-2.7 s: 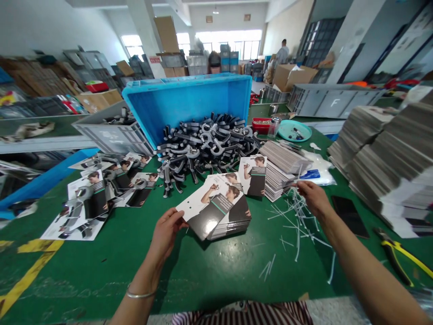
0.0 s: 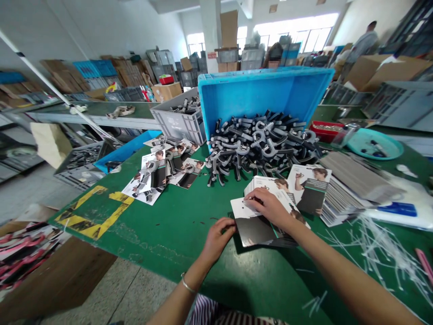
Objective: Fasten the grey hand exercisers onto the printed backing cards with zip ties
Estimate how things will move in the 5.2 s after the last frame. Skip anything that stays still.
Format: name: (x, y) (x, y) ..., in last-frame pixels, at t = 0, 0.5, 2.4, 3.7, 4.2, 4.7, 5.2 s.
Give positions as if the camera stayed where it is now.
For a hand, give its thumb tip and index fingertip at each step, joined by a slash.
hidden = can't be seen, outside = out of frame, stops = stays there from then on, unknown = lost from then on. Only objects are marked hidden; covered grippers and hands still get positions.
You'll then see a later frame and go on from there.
printed backing card: (257, 222) (259, 223) (280, 222) (279, 227) stops
white zip tie: (247, 202) (246, 203) (269, 233) stops
left hand: (234, 227)/(238, 225) (244, 213)/(244, 206) (264, 231)/(254, 216) (280, 203)/(283, 203) (277, 208)/(282, 206) (276, 209)/(279, 207) (276, 209)/(279, 207)

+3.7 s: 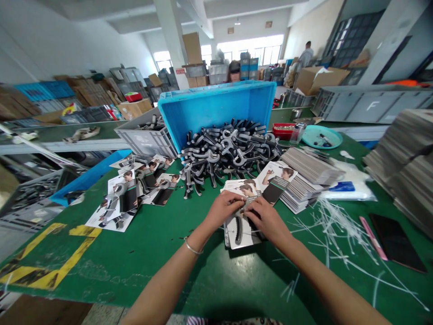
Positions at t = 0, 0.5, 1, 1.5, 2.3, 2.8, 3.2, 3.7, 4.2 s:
grey hand exerciser: (239, 223) (239, 223) (238, 222) (239, 223) (238, 222) (245, 211) (241, 208) (236, 215) (234, 220)
white zip tie: (241, 234) (241, 234) (241, 234) (241, 234) (241, 234) (240, 233) (239, 233) (237, 232) (232, 234)
left hand: (244, 202)/(247, 201) (243, 206)/(247, 204) (242, 208)/(245, 206) (242, 208)/(245, 206) (243, 210)/(247, 208) (245, 210)/(246, 213) (244, 217)/(246, 220) (233, 232)/(230, 229) (225, 239)/(229, 234)
right hand: (246, 212)/(246, 215) (245, 213)/(245, 217) (245, 213)/(245, 217) (245, 214)/(245, 217) (246, 213)/(245, 216) (247, 208)/(244, 205) (247, 208)/(245, 208) (241, 231)/(243, 232) (242, 234)/(238, 234)

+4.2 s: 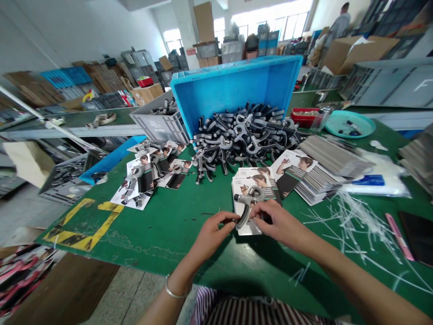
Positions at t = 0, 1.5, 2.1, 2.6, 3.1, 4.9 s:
printed backing card: (254, 207) (252, 207) (251, 207) (249, 205) (249, 202) (174, 170)
white zip tie: (244, 219) (252, 218) (254, 219) (252, 218) (250, 214) hidden
left hand: (237, 223)/(242, 219) (250, 221)/(252, 220) (254, 222)/(254, 223) (250, 215)/(250, 222) (247, 220)/(246, 211) outside
right hand: (255, 220)/(250, 220) (257, 219)/(256, 220) (259, 220)/(258, 222) (257, 219)/(259, 221) (258, 217)/(257, 220) outside/(324, 313)

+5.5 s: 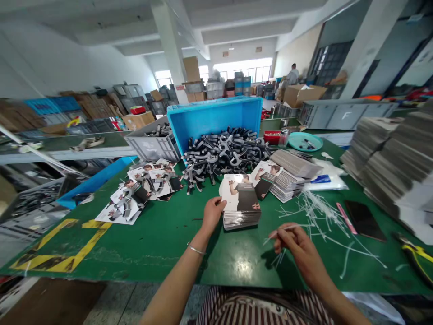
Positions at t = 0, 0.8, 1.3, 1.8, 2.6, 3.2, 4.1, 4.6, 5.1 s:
printed backing card: (239, 193) (216, 205) (216, 203) (217, 205) (222, 206) (221, 207) stops
white zip tie: (281, 232) (228, 193) (221, 194) (220, 198) (221, 198) (221, 200) stops
left hand: (228, 200)/(226, 197) (199, 211)/(202, 213) unknown
right hand: (281, 230)/(279, 231) (220, 192)/(220, 194) (218, 196)/(217, 198) (218, 198)/(217, 201) (222, 197)/(217, 200) (223, 202)/(218, 201) (223, 204)/(217, 204) (219, 206)/(217, 205) (220, 204)/(219, 205)

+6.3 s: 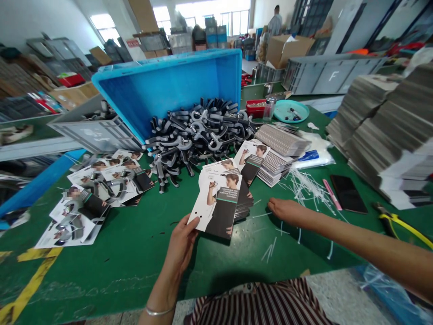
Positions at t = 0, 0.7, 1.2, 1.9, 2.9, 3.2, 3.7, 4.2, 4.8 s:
printed backing card: (216, 204) (214, 203) (214, 203) (215, 204) (207, 205) (208, 212) (207, 214) (208, 213) (210, 213)
white zip tie: hidden hidden (318, 207) (330, 197) (206, 176) (202, 188) (197, 193) (194, 196) (195, 200)
bunch of zip tie offcuts: (270, 250) (281, 233) (347, 293) hidden hidden hidden hidden hidden hidden
left hand: (197, 215)/(199, 210) (286, 231)/(283, 207) (342, 292)/(341, 258) (226, 236)/(236, 244) (182, 195)/(187, 194) (173, 203)/(183, 204) (182, 217)/(181, 212) (185, 218)/(190, 215) (193, 212)/(193, 205)
right hand: (274, 209)/(272, 213) (306, 228)/(300, 232) (319, 203)/(315, 205) (321, 202)/(319, 202) (193, 182)/(194, 183) (192, 191)/(192, 192) (189, 195)/(188, 197) (188, 198)/(187, 199) (190, 200)/(187, 203)

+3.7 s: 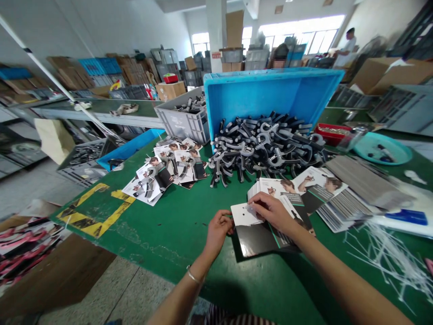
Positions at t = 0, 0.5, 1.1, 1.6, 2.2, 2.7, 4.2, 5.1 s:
printed backing card: (256, 228) (257, 229) (258, 228) (258, 229) (256, 230) (278, 223) (282, 229) (281, 229)
grey hand exerciser: hidden hidden hidden hidden hidden (289, 159) (284, 229) (283, 229)
white zip tie: (254, 204) (251, 205) (249, 209) (245, 211) (246, 210) (274, 234) stops
left hand: (236, 221)/(233, 215) (238, 223)/(243, 222) (246, 221)/(246, 213) (245, 221)/(244, 212) (249, 208)/(248, 203) (260, 227)/(254, 219) (287, 210)/(289, 209) (285, 211)/(288, 209)
right hand: (253, 204)/(250, 206) (250, 206)/(247, 207) (250, 209)/(244, 210) (247, 215)/(244, 210) (265, 208)/(259, 207) (287, 166)/(284, 160) (291, 210)/(289, 214) (288, 217)/(287, 219)

